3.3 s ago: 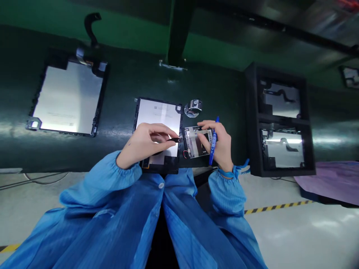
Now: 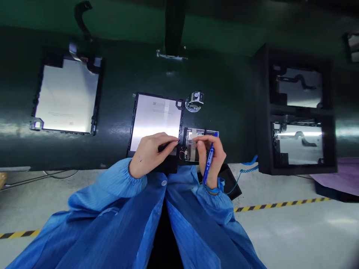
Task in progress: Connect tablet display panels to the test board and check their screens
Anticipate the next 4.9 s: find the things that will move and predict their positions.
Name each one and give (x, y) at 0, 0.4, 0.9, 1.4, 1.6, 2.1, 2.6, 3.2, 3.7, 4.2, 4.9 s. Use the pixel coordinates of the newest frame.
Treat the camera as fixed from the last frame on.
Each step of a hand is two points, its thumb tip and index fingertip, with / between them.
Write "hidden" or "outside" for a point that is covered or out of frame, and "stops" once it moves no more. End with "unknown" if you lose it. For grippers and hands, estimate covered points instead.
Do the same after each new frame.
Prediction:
tablet display panel with flex cable: (156, 131) (156, 131) (156, 131) (156, 131) (156, 131) (156, 131) (156, 131) (156, 131) (156, 133) (171, 136) (149, 125)
blue marker pen: (208, 163) (202, 155) (210, 150) (210, 152) (210, 151) (210, 151) (206, 151) (197, 147) (189, 154) (223, 161) (232, 153)
left hand: (176, 141)/(180, 140) (177, 142)/(183, 141) (181, 141)/(183, 141) (180, 143)/(183, 142) (179, 142)/(182, 142) (179, 141)/(181, 146) (180, 141)/(181, 146) (180, 142)/(182, 144) (117, 150)/(112, 122) (130, 139)/(166, 132) (114, 117)/(135, 113)
right hand: (200, 140)/(199, 139) (182, 142)/(191, 141) (198, 134)/(203, 137) (199, 135)/(203, 137) (199, 135)/(202, 137) (198, 135)/(202, 137) (192, 139)/(197, 138) (186, 139)/(190, 134) (174, 166)/(179, 130) (202, 160)/(212, 111) (215, 131)/(219, 123)

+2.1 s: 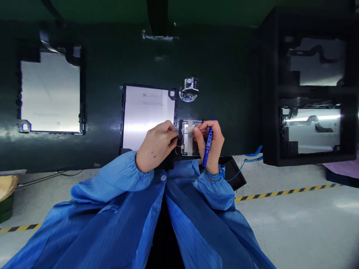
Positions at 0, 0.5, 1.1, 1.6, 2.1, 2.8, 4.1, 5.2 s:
tablet display panel with flex cable: (149, 124) (149, 124) (149, 124) (148, 127) (153, 132) (142, 120) (141, 120) (163, 133)
blue marker pen: (208, 144) (204, 144) (195, 140) (185, 149) (217, 157) (231, 146) (213, 143) (222, 149)
clear protective film: hidden hidden hidden hidden hidden (140, 120) (138, 120) (161, 133)
left hand: (174, 135)/(177, 140) (176, 135)/(177, 140) (176, 136)/(178, 138) (104, 149)/(97, 118) (90, 139)/(145, 126) (100, 114)/(123, 107) (103, 113)/(120, 109) (123, 126)/(145, 124)
right hand: (194, 127)/(199, 129) (188, 132)/(194, 130) (182, 132)/(186, 127) (171, 162)/(173, 123) (192, 157)/(204, 97) (212, 122)/(216, 112) (211, 128)/(208, 135) (198, 129)/(233, 92)

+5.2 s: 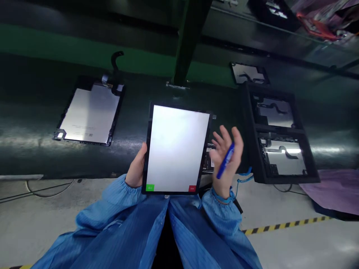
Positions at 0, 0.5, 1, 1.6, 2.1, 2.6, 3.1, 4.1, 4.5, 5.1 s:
tablet display panel with flex cable: (176, 149) (182, 155) (178, 153) (178, 155) (178, 156) (179, 157) (181, 156) (173, 148) (167, 144) (153, 140)
blue marker pen: (225, 161) (237, 178) (257, 207) (242, 134) (223, 115) (219, 115) (222, 116) (185, 168) (228, 162) (216, 160)
clear protective film: (176, 149) (185, 155) (188, 165) (169, 158) (150, 107) (146, 106) (143, 110) (173, 148) (167, 144) (153, 140)
left hand: (148, 142)/(164, 141) (152, 147)/(171, 151) (145, 145)/(163, 148) unknown
right hand: (210, 147)/(229, 127) (214, 155)/(216, 159) (228, 183)/(223, 186) (209, 134)/(231, 96) (214, 101)/(208, 89) (210, 102)/(202, 90) (213, 103)/(202, 89) (172, 156)/(170, 150) (219, 145)/(217, 141) (210, 148)/(206, 147)

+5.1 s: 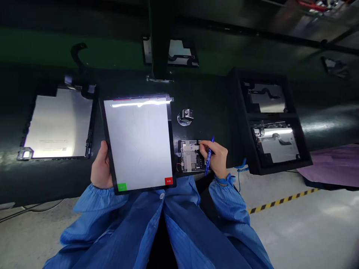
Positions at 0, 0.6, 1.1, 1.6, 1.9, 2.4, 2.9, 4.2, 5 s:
tablet display panel with flex cable: (140, 143) (138, 143) (144, 148) (123, 140) (135, 134) (244, 48) (219, 61) (189, 52) (189, 52)
tablet display panel with flex cable: (277, 144) (277, 144) (277, 144) (277, 144) (277, 144) (277, 144) (277, 144) (306, 153) (216, 150)
blue marker pen: (209, 157) (192, 160) (189, 155) (188, 134) (219, 168) (295, 66) (247, 57) (269, 185) (189, 179)
clear protective film: (140, 143) (138, 143) (143, 148) (120, 141) (132, 135) hidden hidden hidden hidden
left hand: (100, 143)/(118, 137) (105, 142)/(119, 134) (113, 143)/(130, 138) (94, 137)/(108, 128) (87, 142)/(120, 129) (136, 128)/(140, 116) unknown
right hand: (201, 145)/(198, 144) (183, 154)/(184, 152) (185, 151)/(186, 148) (186, 122)/(183, 114) (183, 165)/(172, 137) (285, 54)/(274, 43) (240, 47)/(244, 41) (277, 177)/(290, 185) (181, 173)/(185, 158)

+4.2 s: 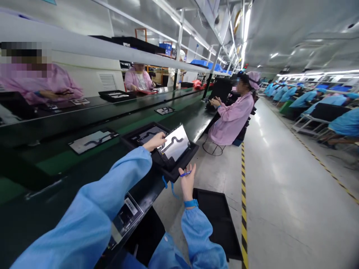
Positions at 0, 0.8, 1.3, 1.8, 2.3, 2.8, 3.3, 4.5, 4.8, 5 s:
tablet display panel with flex cable: (174, 146) (121, 193) (53, 253) (57, 242) (53, 240) stops
blue marker pen: (186, 174) (121, 241) (145, 210) (92, 239) (86, 247) (74, 211) (26, 231) (128, 207) stops
test circuit board: (125, 214) (124, 211) (126, 190) (114, 193) (114, 193) (114, 193) (114, 193) (114, 210) stops
right hand: (180, 167)/(194, 163) (106, 246)/(104, 226) (128, 198)/(124, 197) (52, 260)/(74, 254) (61, 262)/(71, 265) (49, 215)/(53, 215) outside/(30, 230) (114, 217)/(114, 197) stops

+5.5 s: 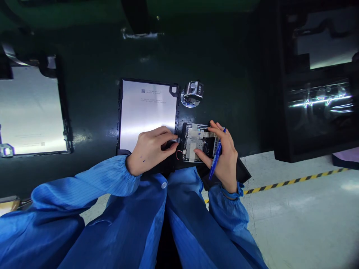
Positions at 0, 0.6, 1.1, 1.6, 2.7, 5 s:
tablet display panel with flex cable: (148, 123) (148, 123) (145, 128) (163, 122) hidden (154, 134)
blue marker pen: (217, 155) (213, 169) (199, 171) (223, 154) (228, 163) hidden
left hand: (175, 141)/(179, 140) (148, 151)/(136, 108) (74, 119)/(120, 110) (107, 103)/(139, 108) unknown
right hand: (195, 147)/(206, 129) (184, 153)/(202, 122) (166, 172)/(186, 115) (194, 125)/(216, 79) (210, 135)/(219, 126) (113, 119)/(137, 130)

